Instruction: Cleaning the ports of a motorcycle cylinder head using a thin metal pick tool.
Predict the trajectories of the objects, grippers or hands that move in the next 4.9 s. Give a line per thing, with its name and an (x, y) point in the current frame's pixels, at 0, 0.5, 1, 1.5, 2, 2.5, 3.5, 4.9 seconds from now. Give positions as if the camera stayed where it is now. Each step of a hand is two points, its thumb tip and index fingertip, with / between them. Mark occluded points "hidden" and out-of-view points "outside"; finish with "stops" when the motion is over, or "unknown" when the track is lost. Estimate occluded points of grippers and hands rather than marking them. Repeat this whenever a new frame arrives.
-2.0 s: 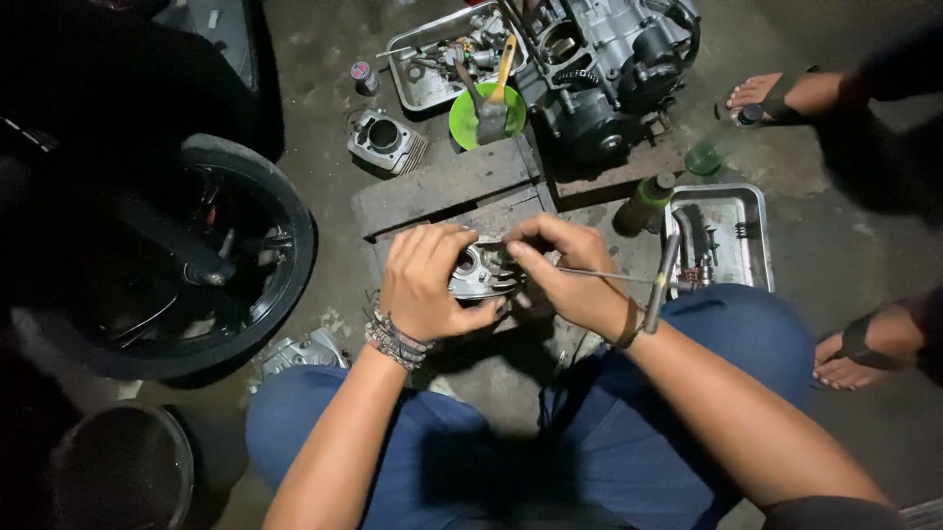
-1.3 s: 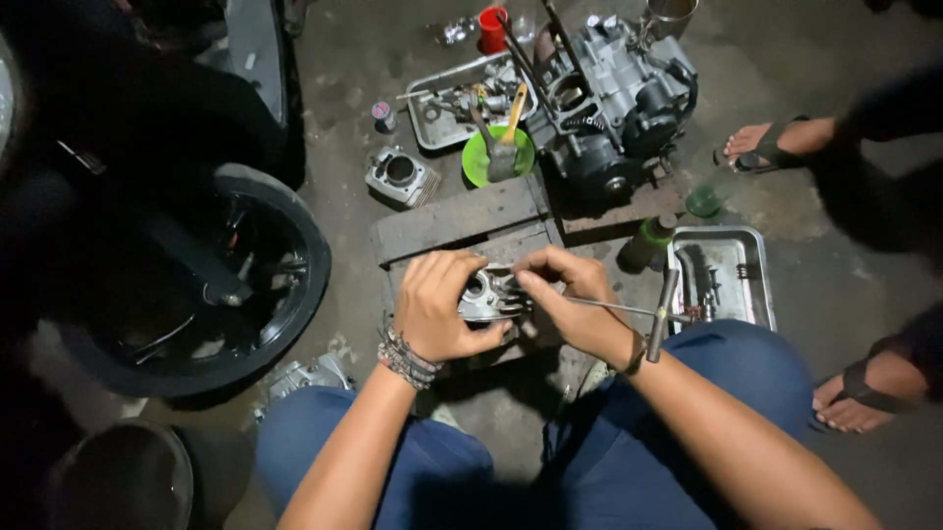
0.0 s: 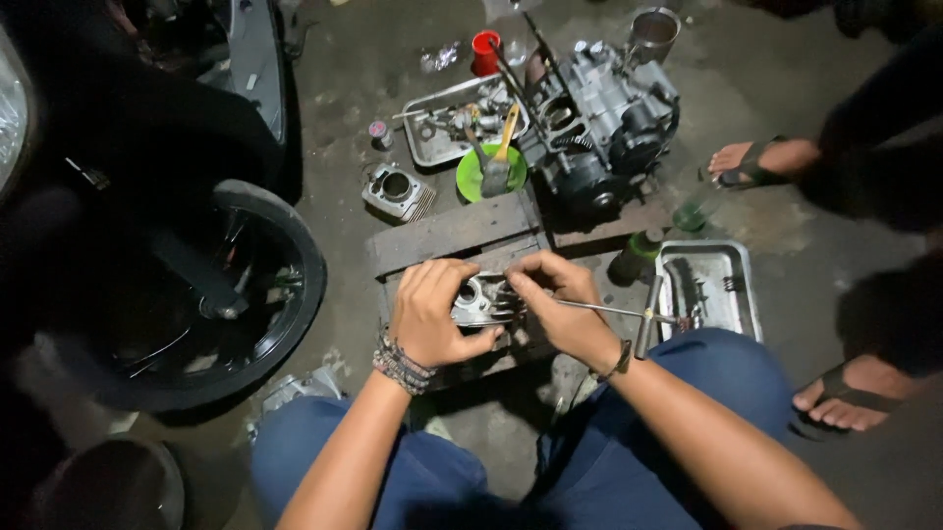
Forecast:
finned aluminium cylinder head: (479, 299) (485, 302) (484, 302) (491, 306) (497, 307) (500, 305) (497, 312) (494, 301)
thin metal T-handle pick tool: (597, 308) (599, 314) (598, 309) (600, 305) (620, 295) (604, 312) (614, 299) (601, 306)
left hand: (502, 328)/(479, 272) (501, 333)/(480, 276) (503, 333)/(479, 277) (514, 338)/(488, 279) (514, 337)/(492, 281) (517, 335)/(496, 277) (519, 350)/(494, 280) (522, 331)/(490, 272)
right hand: (512, 275)/(509, 276) (520, 283)/(515, 287) (518, 277)/(514, 280) (536, 275)/(526, 279) (539, 267)/(529, 271) (533, 271)/(524, 273) (541, 273)/(532, 272) (522, 274)/(514, 273)

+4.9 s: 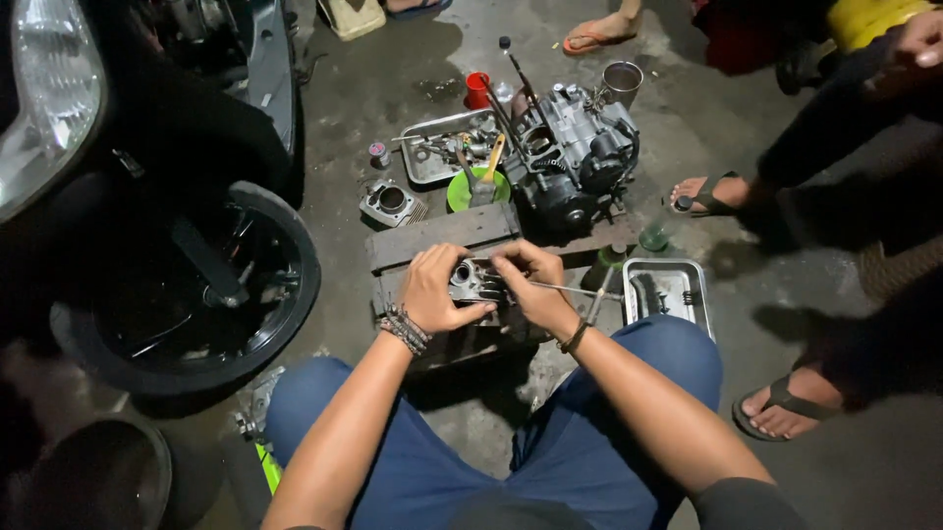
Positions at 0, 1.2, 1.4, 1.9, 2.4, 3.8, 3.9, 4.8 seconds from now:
finned aluminium cylinder head: (473, 281) (477, 279) (473, 275) (474, 280) (479, 280) (475, 286) (478, 284) (447, 276)
thin metal T-handle pick tool: (560, 289) (573, 289) (568, 290) (568, 291) (574, 289) (570, 288) (567, 293) (541, 272)
left hand: (495, 307)/(470, 258) (497, 304)/(474, 256) (495, 301)/(472, 253) (496, 304)/(472, 257) (496, 306)/(474, 258) (501, 312)/(475, 268) (502, 313)/(480, 263) (466, 301)/(446, 250)
right hand: (497, 261)/(491, 260) (506, 258)/(502, 261) (500, 260)/(498, 264) (504, 259)/(500, 265) (512, 253)/(505, 255) (503, 261)/(504, 267) (506, 260)/(502, 266) (475, 246)/(470, 250)

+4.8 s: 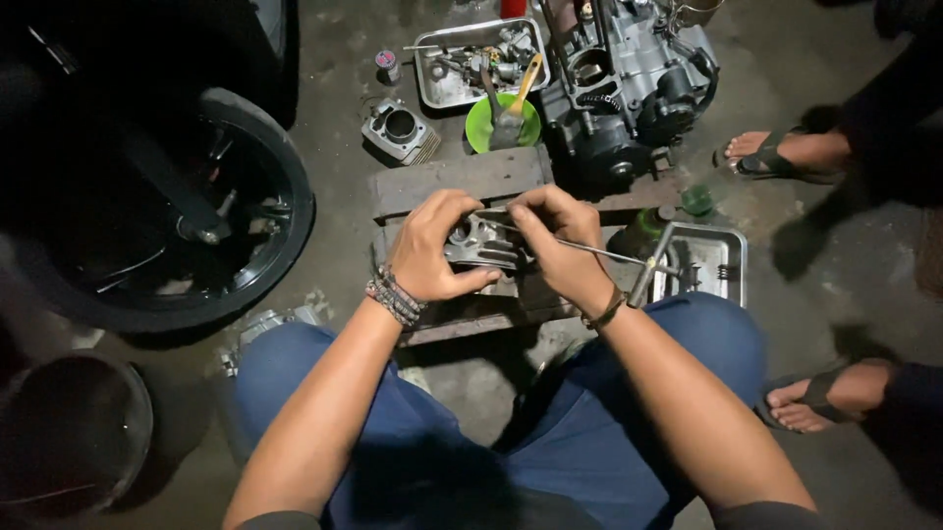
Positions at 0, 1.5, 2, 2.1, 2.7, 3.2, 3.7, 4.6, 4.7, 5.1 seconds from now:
finned aluminium cylinder head: (479, 241) (489, 250) (491, 250) (488, 248) (489, 255) stops
left hand: (499, 274)/(481, 209) (516, 274)/(492, 216) (515, 276)/(491, 218) (515, 273)/(490, 216) (518, 283)/(497, 220) stops
right hand: (518, 209)/(511, 213) (526, 215)/(521, 219) (522, 226)/(519, 231) (526, 222)/(520, 229) (528, 217)/(523, 226) (530, 221)/(524, 227) (523, 229)/(517, 230) (530, 227)/(521, 226) stops

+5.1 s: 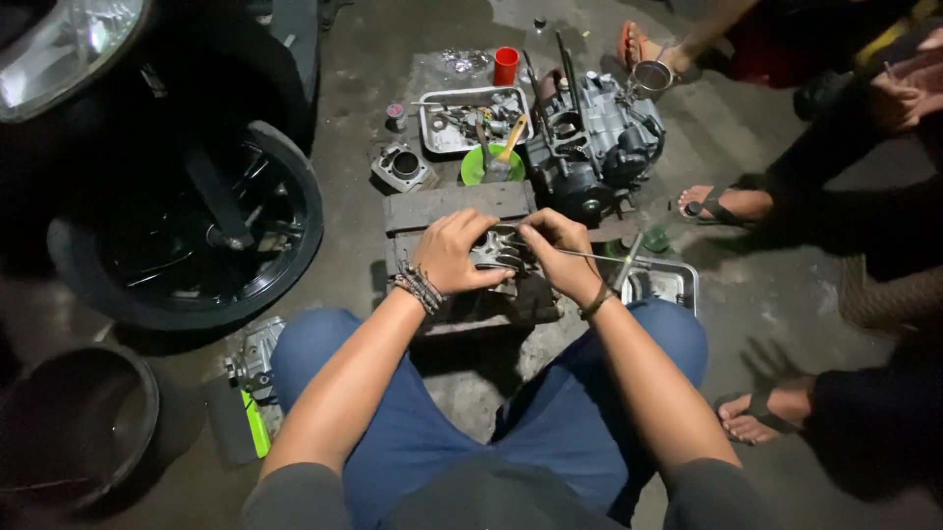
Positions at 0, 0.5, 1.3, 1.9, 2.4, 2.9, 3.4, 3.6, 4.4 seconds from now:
thin metal T-handle pick tool: (586, 256) (592, 254) (593, 265) (613, 271) (614, 269) (600, 273) (599, 269) (599, 262) (590, 268)
left hand: (512, 273)/(497, 222) (530, 268)/(508, 222) (531, 272)/(513, 223) (522, 273)/(509, 223) (492, 261)/(478, 216) (499, 269)/(480, 219) (505, 268)/(485, 220) (505, 268)/(487, 220) (485, 259)/(471, 220)
right hand: (525, 228)/(519, 229) (545, 224)/(539, 224) (543, 239)/(535, 227) (562, 235)/(552, 225) (565, 236)/(557, 231) (552, 238)/(545, 236) (556, 241)/(543, 239) (558, 237)/(544, 232) (553, 233)/(540, 228)

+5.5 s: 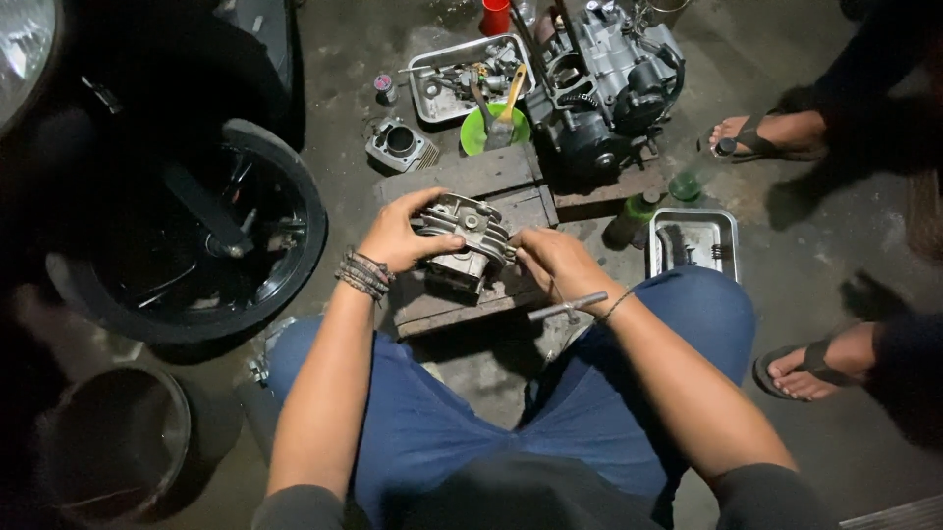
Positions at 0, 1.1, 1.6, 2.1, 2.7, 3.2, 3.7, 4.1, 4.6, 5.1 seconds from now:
finned aluminium cylinder head: (463, 238) (442, 239) (442, 234) stops
thin metal T-handle pick tool: (551, 293) (514, 292) (553, 295) (554, 286) (532, 312) (528, 326) (530, 325) (528, 325) (524, 322) (520, 323)
left hand: (463, 246)/(445, 194) (453, 240)/(415, 188) (459, 275)/(424, 176) (461, 266)/(427, 188) (464, 260)/(423, 186) (469, 265)/(429, 190) (468, 261)/(431, 191) (470, 262)/(429, 193) (466, 251)/(427, 192) (463, 249)/(425, 193)
right hand: (518, 245)/(520, 252) (488, 268)/(481, 274) (508, 250)/(486, 252) (496, 239)/(481, 239) (484, 258)/(477, 246) (482, 264)/(489, 265) (490, 272)/(492, 263) (485, 270)/(497, 273) (485, 267)/(495, 268) (487, 271)/(487, 265)

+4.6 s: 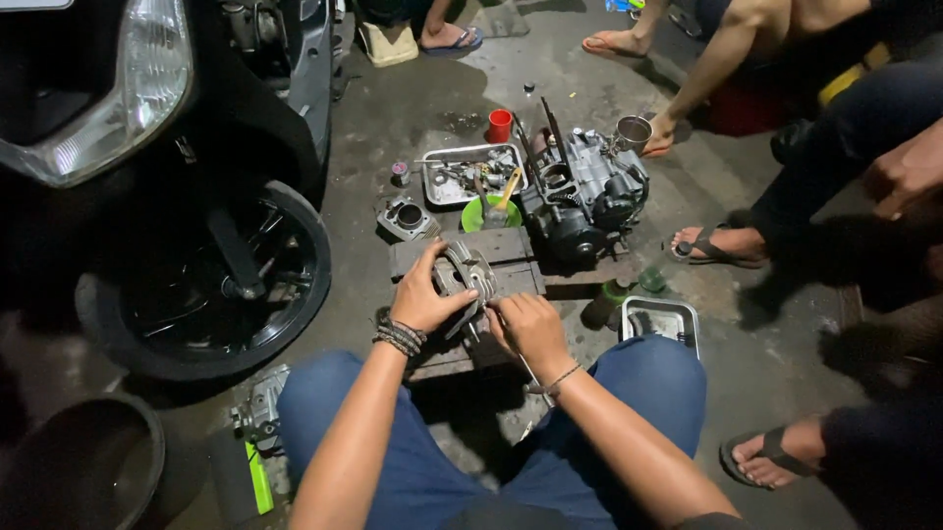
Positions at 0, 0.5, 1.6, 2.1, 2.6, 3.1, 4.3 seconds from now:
thin metal T-handle pick tool: (523, 362) (520, 363) (530, 349) (548, 340) (559, 335) (526, 361) (535, 343)
left hand: (475, 296)/(445, 244) (473, 295)/(443, 245) (472, 286)/(448, 236) (459, 276)/(444, 233) (449, 282)/(439, 237) (454, 286)/(447, 238) (451, 294)/(417, 258)
right hand: (492, 311)/(500, 312) (494, 314)/(494, 309) (498, 300)/(496, 296) (509, 307)/(514, 316) (508, 296)/(507, 302) (492, 306)/(502, 311) (498, 302)/(495, 302)

